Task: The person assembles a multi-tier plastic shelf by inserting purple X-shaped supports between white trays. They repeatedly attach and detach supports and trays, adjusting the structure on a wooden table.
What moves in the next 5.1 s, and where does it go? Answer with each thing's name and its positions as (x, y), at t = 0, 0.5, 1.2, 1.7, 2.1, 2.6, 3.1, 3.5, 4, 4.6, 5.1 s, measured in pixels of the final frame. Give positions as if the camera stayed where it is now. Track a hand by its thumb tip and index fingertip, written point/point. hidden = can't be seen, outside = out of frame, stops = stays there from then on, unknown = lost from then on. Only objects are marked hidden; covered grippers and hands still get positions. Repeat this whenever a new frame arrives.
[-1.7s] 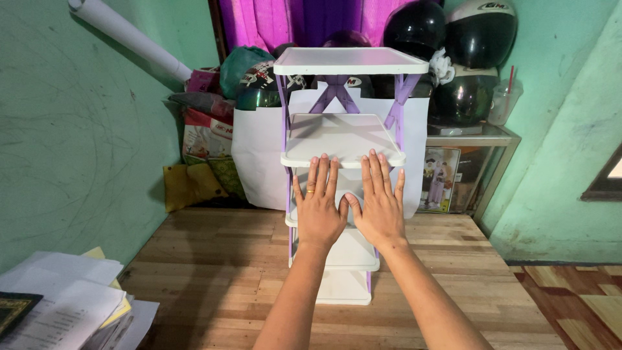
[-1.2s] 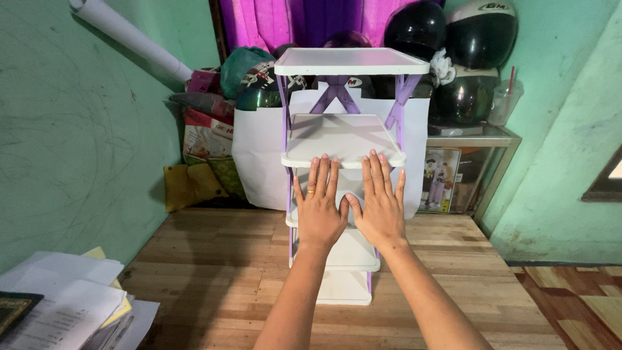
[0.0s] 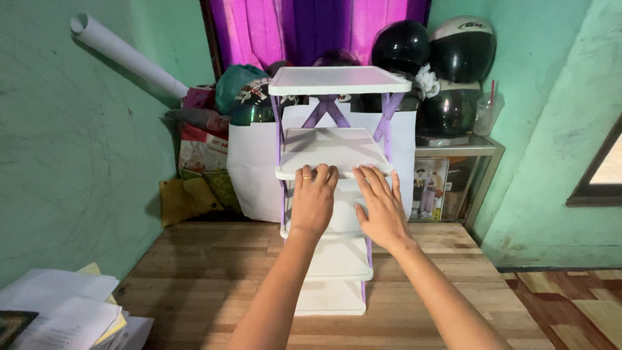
white and purple tiered plastic shelf: (330, 208) (331, 204) (329, 209) (329, 217) (330, 215) (338, 218) (353, 222) (351, 223) stops
white square plastic tray: (336, 79) (335, 75) (332, 76) (333, 81) (335, 80) (340, 78) (362, 78) stops
left hand: (326, 188)/(332, 166) (323, 181)/(328, 167) (316, 185)/(325, 169) (296, 192)/(296, 170) (385, 204)/(367, 181) (331, 193)/(336, 182) (293, 190)/(310, 179) (297, 189)/(307, 179) (305, 190)/(308, 179) (328, 183)/(317, 180) (329, 185)/(317, 181)
right hand: (359, 207)/(357, 168) (374, 210)/(391, 193) (372, 225)/(374, 212) (360, 246)/(367, 237) (383, 203)/(375, 197) (365, 217)/(365, 206) (355, 228)/(355, 223) (354, 230)/(354, 224) (355, 230)/(357, 225) (353, 166)/(353, 159) (357, 169)/(356, 162)

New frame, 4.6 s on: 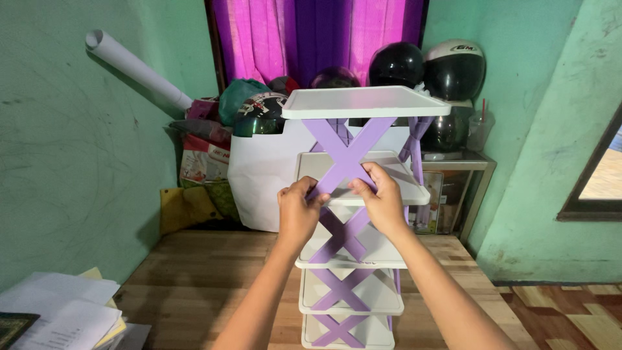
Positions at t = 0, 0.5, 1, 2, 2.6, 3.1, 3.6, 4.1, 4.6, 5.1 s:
white square plastic tray: (360, 100) (362, 103) (360, 112) (351, 114) (351, 116) (351, 117) (351, 117) (351, 115) (351, 115) (357, 108)
left hand: (330, 195)/(319, 192) (331, 197)/(320, 193) (307, 161)/(318, 160) (312, 127)/(323, 129) (312, 130)/(321, 133) (314, 128)/(322, 134) (313, 126)/(322, 135) (313, 122)/(322, 130) (312, 123)/(322, 133) (342, 160)/(316, 149)
right hand: (353, 179)/(353, 173) (356, 182)/(355, 176) (373, 151)/(365, 150) (382, 125)/(365, 127) (382, 126)/(365, 130) (379, 127)/(366, 134) (378, 125)/(364, 135) (379, 120)/(366, 134) (385, 125)/(361, 130) (412, 168)/(410, 159)

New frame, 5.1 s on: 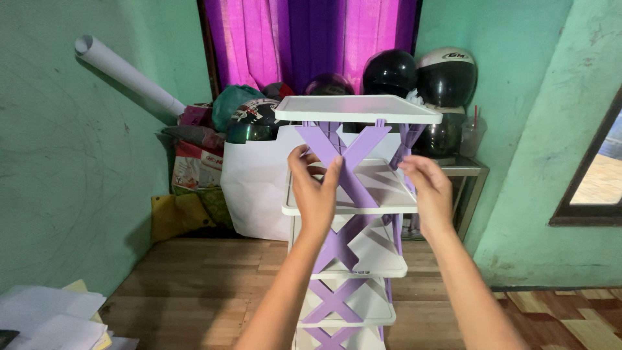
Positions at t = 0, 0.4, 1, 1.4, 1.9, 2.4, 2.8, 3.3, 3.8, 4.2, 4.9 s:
left hand: (338, 160)/(310, 149) (384, 209)/(363, 178) (359, 203)/(349, 191) (325, 200)/(324, 184) (301, 192)/(303, 177) (350, 217)/(349, 203) (318, 205)/(321, 196) (314, 205)/(316, 199) (304, 150)/(315, 143) (305, 117)/(328, 120) (314, 115)/(328, 124)
right hand: (409, 169)/(406, 160) (410, 186)/(407, 175) (397, 201)/(405, 181) (379, 209)/(396, 192) (371, 222)/(372, 205) (400, 198)/(400, 185) (377, 204)/(383, 185) (374, 208)/(378, 190) (400, 143)/(389, 143) (399, 116)/(369, 121) (391, 114)/(367, 127)

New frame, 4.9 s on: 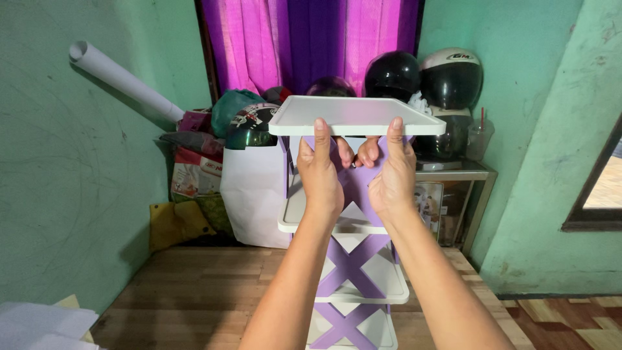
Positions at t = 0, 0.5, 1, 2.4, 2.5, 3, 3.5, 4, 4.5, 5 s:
left hand: (317, 120)/(331, 131) (316, 121)/(330, 134) (318, 117)/(330, 135) (316, 126)/(334, 132) (317, 127)/(333, 133) (324, 136)/(332, 143) (383, 212)/(326, 183) (394, 216)/(326, 181) (337, 206)/(295, 168) (325, 203)/(297, 176)
right hand: (402, 119)/(374, 133) (402, 120)/(376, 143) (406, 117)/(373, 134) (417, 126)/(382, 129) (417, 125)/(381, 130) (414, 148)/(399, 146) (404, 199)/(407, 181) (406, 198)/(405, 179) (392, 211)/(405, 190) (395, 219)/(412, 195)

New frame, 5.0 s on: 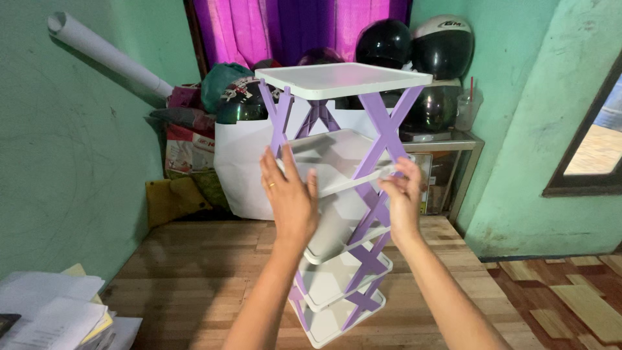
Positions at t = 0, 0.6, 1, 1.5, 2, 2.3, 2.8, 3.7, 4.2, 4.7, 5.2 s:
white square plastic tray: (342, 78) (339, 79) (338, 75) (339, 73) (332, 81) (329, 80) (333, 82) (335, 101) (343, 67) (298, 103) (252, 258)
left hand: (314, 169)/(286, 144) (318, 199)/(333, 179) (296, 189)/(312, 177) (323, 161)/(320, 151) (313, 92)/(339, 101) (315, 88)/(334, 98) (312, 87)/(330, 98) (314, 82)/(334, 96) (326, 71)/(341, 89) (299, 184)/(303, 174) (178, 279)/(187, 278)
right hand: (382, 183)/(398, 160) (386, 167)/(396, 150) (380, 167)/(386, 162) (400, 137)/(392, 134) (411, 86)/(384, 93) (404, 85)/(383, 93) (406, 83)/(387, 98) (398, 82)/(383, 94) (425, 69)/(409, 74) (411, 140)/(415, 115) (363, 260)/(355, 226)

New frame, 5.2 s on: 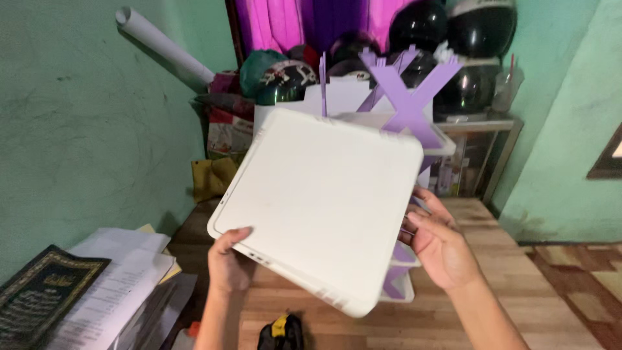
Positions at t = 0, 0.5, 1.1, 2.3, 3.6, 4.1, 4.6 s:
white and purple tiered plastic shelf: (381, 175) (381, 175) (381, 175) (381, 175) (372, 191) (374, 199) (374, 200)
white square plastic tray: (321, 206) (280, 254) (265, 274) (280, 264) (294, 251) stops
left hand: (242, 231)/(248, 231) (226, 241)/(235, 244) (232, 301)/(230, 303) (255, 295)/(251, 295) (394, 145)/(369, 124) (389, 151)/(374, 141) (395, 148)/(375, 141)
right hand: (417, 216)/(406, 187) (338, 273)/(332, 261) (295, 288)/(308, 283) (311, 298)/(315, 287) (408, 142)/(423, 130) (414, 151)/(430, 136) (416, 152)/(435, 135)

